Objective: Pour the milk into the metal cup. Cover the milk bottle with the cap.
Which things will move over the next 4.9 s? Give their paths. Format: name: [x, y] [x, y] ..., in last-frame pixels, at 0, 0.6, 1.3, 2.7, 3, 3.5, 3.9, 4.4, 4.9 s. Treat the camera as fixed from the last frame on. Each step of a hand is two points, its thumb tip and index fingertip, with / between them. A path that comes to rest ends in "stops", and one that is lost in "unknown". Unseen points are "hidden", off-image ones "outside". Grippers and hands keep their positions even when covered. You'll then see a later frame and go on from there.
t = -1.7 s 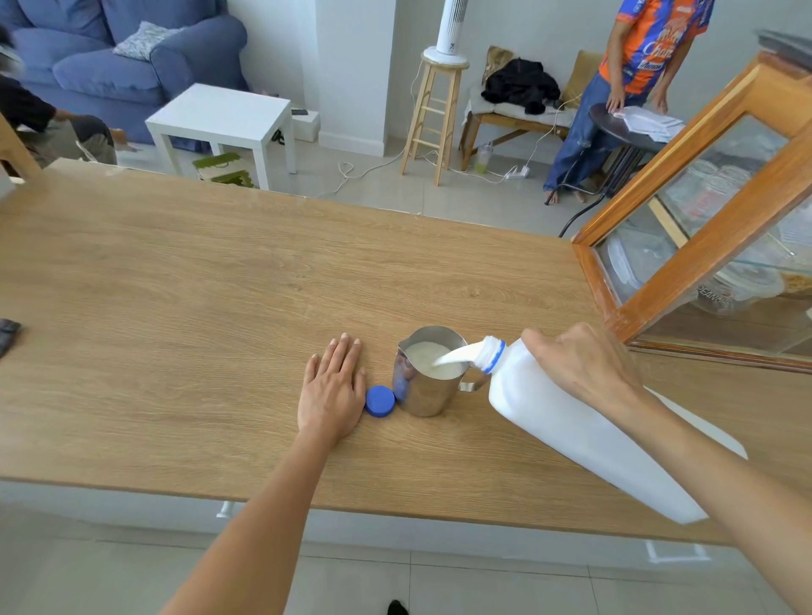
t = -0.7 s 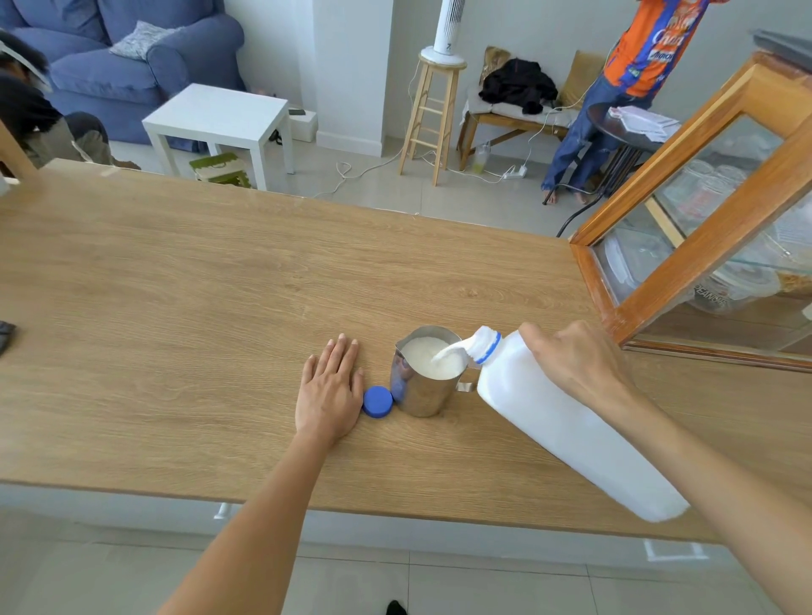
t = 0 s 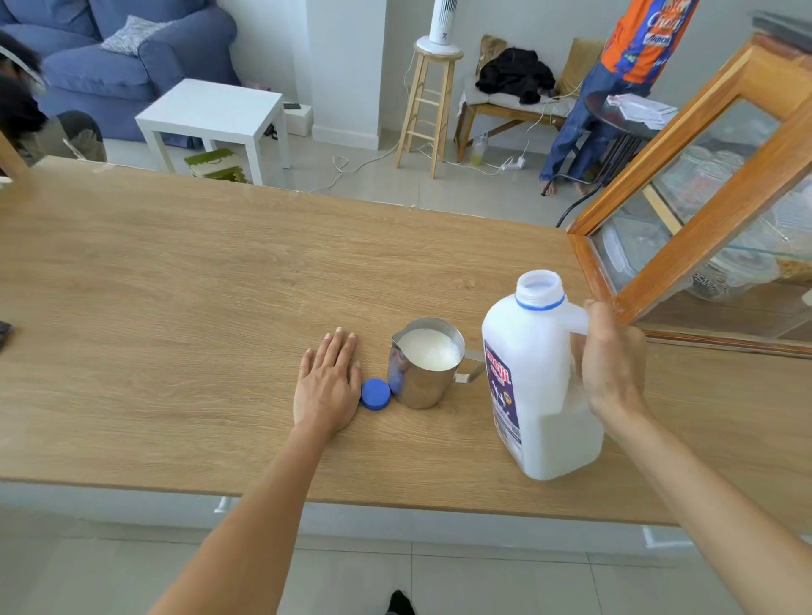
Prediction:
white plastic milk bottle: [540, 380] [542, 388] [541, 391] [550, 407] [550, 401] stops
blue bottle cap: [374, 393] [374, 393] [382, 397] [602, 319] [598, 319] [603, 321] [602, 323] [602, 322] [590, 321]
left hand: [355, 361]/[348, 331] [355, 360]/[348, 330] [385, 408]/[380, 368] [637, 351]/[621, 301] [606, 342]/[639, 287] [633, 347]/[610, 311] [626, 360]/[624, 295] [633, 348]/[601, 306] [556, 310]/[552, 317]
right hand: [585, 302]/[588, 339] [625, 366]/[613, 378] [626, 373]/[613, 389] [620, 380]/[608, 394] [620, 378]/[606, 393] [619, 377]/[607, 395] [620, 376]/[612, 395] [623, 376]/[610, 395] [625, 356]/[623, 389]

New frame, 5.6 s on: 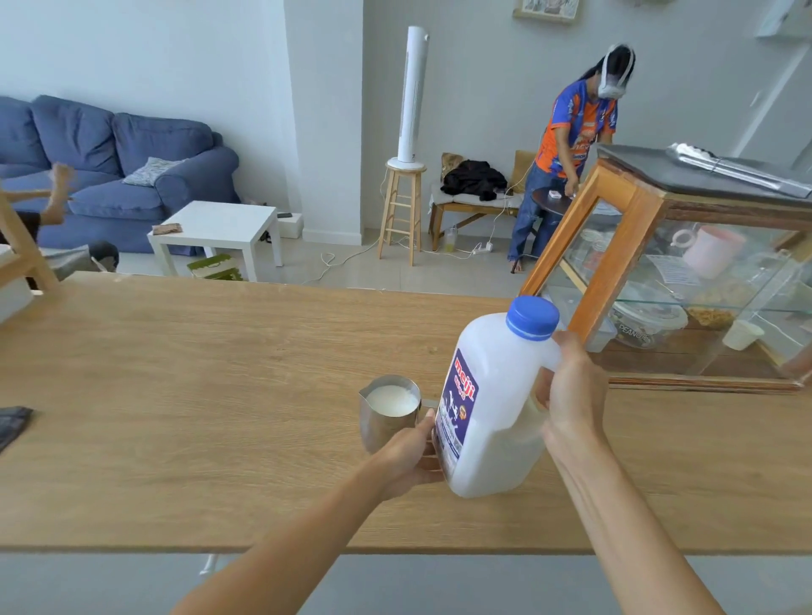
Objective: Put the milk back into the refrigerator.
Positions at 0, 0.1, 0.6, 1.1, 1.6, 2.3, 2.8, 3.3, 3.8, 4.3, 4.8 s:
white plastic milk bottle: [496, 403] [484, 404] [383, 438] outside hidden hidden hidden hidden hidden hidden hidden
blue bottle cap: [533, 316] [519, 310] [379, 322] outside hidden hidden hidden hidden hidden hidden hidden
left hand: [435, 411]/[461, 436] [433, 412]/[456, 433] [341, 474]/[374, 482] outside unknown
right hand: [548, 330]/[548, 354] [536, 328]/[548, 352] [411, 346]/[438, 369] outside unknown

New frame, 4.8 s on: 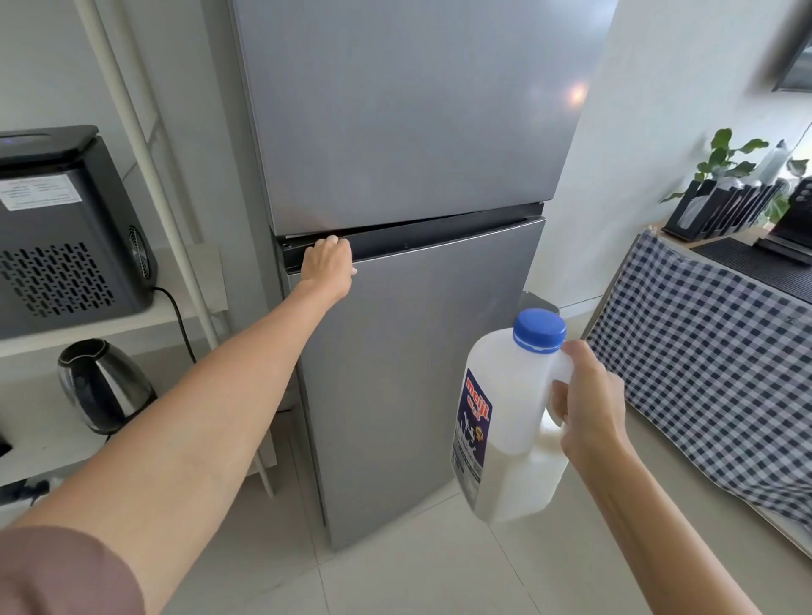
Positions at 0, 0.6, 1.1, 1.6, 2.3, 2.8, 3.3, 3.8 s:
white plastic milk bottle: [513, 421] [584, 495] [723, 598] outside outside [777, 589] [556, 484] [470, 443]
blue bottle cap: [539, 328] [629, 376] [803, 469] outside outside outside [587, 413] [500, 416]
gray lower refrigerator door: [409, 374] [443, 413] [503, 445] [564, 445] [597, 442] [603, 394] stops
left hand: [343, 266]/[339, 254] [445, 319]/[426, 315] [625, 363]/[581, 372] [766, 404]/[763, 356] outside [687, 474]/[668, 469] [510, 484]/[520, 518] [445, 443]/[445, 458]
right hand: [557, 350]/[583, 374] [655, 410]/[686, 449] outside outside outside outside [609, 433]/[618, 457] [507, 413]/[508, 431]

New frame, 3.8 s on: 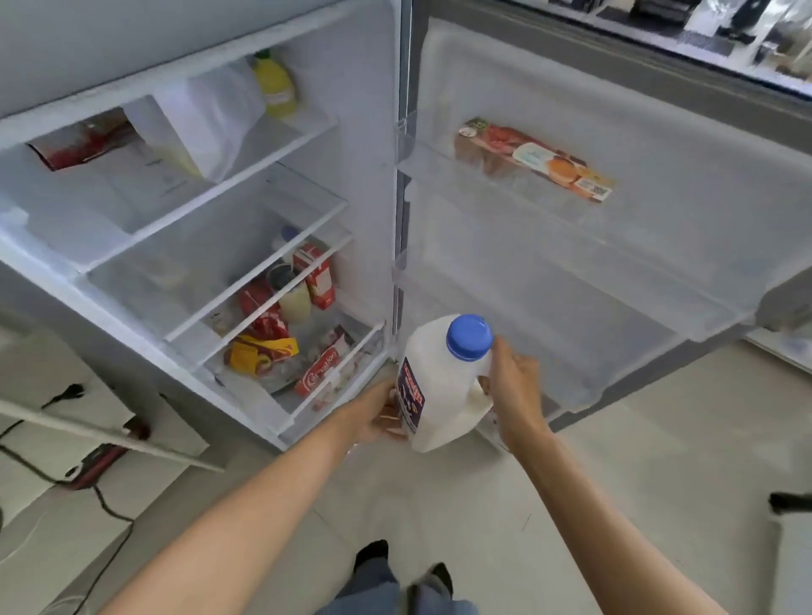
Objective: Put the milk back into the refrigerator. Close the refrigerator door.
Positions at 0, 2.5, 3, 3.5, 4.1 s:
white plastic milk bottle: [444, 383] [443, 346] [439, 346] [441, 355] [441, 355]
blue bottle cap: [469, 336] [450, 327] stops
left hand: [407, 385]/[415, 403] [418, 337]/[419, 347] [415, 341]/[413, 342] [387, 352]/[375, 330] [407, 336]/[365, 282]
right hand: [488, 339]/[501, 367] [455, 334]/[453, 333] [453, 338]/[463, 333] [444, 371]/[458, 353] [532, 364]/[538, 320]

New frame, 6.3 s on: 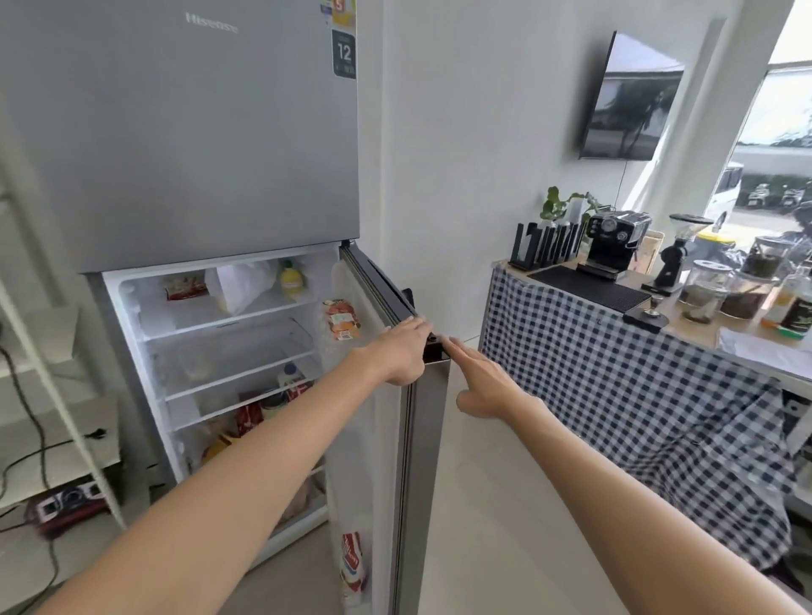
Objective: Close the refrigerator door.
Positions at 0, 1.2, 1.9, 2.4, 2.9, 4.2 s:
gray lower refrigerator door: [393, 437] [249, 396] [211, 376] [200, 366] [200, 366] hidden
left hand: [407, 351]/[429, 312] [163, 335]/[142, 299] [139, 325]/[122, 279] [150, 309]/[131, 279] [312, 341]/[303, 313] outside
right hand: [469, 395]/[439, 330] [223, 330]/[200, 290] [191, 316]/[177, 273] [207, 308]/[209, 279] [393, 340]/[414, 318] unknown

